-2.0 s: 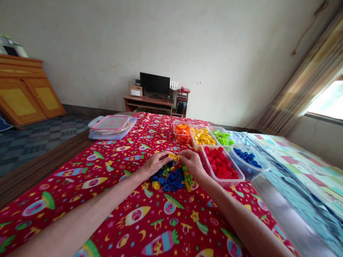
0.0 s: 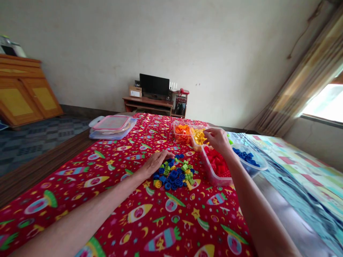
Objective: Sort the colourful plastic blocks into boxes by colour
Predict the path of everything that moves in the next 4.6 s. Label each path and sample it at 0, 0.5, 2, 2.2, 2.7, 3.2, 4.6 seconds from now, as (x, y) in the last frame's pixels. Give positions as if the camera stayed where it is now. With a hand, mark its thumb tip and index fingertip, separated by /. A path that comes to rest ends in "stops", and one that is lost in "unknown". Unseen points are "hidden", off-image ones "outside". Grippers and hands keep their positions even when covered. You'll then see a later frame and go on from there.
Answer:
blue plastic block: (181, 156) (181, 156) (181, 156) (181, 156) (183, 152) (186, 148) hidden
left hand: (169, 151)/(175, 157) (170, 152)/(176, 157) (170, 151)/(175, 153) (169, 151)/(174, 150) stops
right hand: (205, 133)/(202, 135) (185, 164)/(187, 165) (193, 141)/(191, 142) (184, 154)/(180, 154) (182, 156)/(177, 155) (186, 149)/(183, 150) (177, 161)/(168, 157)

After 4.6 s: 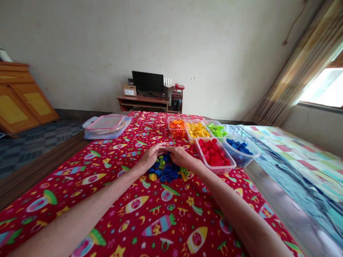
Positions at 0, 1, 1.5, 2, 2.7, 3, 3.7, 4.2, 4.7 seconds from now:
left hand: (162, 151)/(167, 145) (163, 151)/(165, 146) (161, 152)/(165, 146) (159, 149)/(162, 143) (157, 149)/(158, 141) (158, 149)/(160, 143) (157, 151)/(162, 145) stops
right hand: (172, 155)/(163, 151) (190, 137)/(186, 135) (237, 130)/(236, 128) (174, 148)/(172, 152) (167, 161)/(164, 157) (170, 157)/(168, 157) (234, 131)/(232, 129) (180, 146)/(179, 150) (167, 164)/(166, 161)

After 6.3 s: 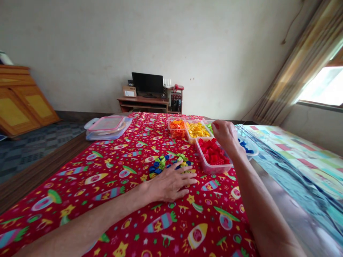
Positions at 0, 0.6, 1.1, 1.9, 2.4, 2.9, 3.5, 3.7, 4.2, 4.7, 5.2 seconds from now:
green plastic block: hidden hidden hidden hidden hidden hidden (175, 156) (175, 156) (176, 155) (191, 139) hidden
left hand: (189, 189)/(197, 182) (167, 151)/(170, 154) (155, 151)/(159, 153) stops
right hand: (215, 125)/(212, 129) (182, 156)/(179, 155) unknown

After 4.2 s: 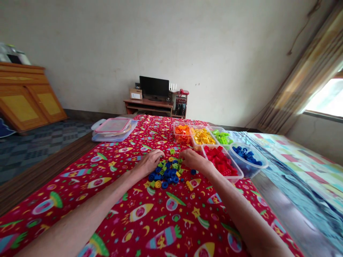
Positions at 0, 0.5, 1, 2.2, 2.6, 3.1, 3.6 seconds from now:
green plastic block: (181, 161) (197, 146) hidden hidden hidden hidden hidden
green plastic block: (172, 151) (172, 151) (172, 151) hidden (180, 154) (174, 165) (178, 154)
right hand: (184, 160)/(180, 161) (201, 146)/(200, 149) (220, 125)/(221, 125) unknown

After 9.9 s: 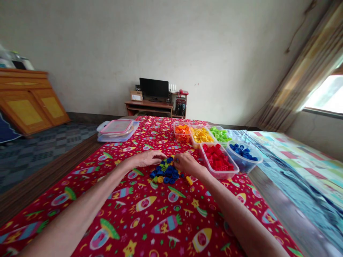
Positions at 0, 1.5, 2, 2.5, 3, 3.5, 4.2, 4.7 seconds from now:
handful of green plastic blocks: hidden (175, 155) (174, 156) (177, 157) (179, 157) (180, 154) (181, 153) (220, 131)
left hand: (163, 162)/(166, 160) (167, 154)/(167, 155) (173, 156)/(176, 142) (168, 154)/(167, 157) (167, 166)/(168, 165) (168, 160)/(170, 154) (170, 152)/(171, 150) (171, 162)/(170, 163)
right hand: (175, 163)/(175, 163) (172, 152)/(174, 156) (174, 147)/(171, 152) (172, 151)/(175, 152) (173, 151)/(175, 151) (177, 145)/(178, 150) (176, 147)/(179, 150) (213, 125)/(215, 127)

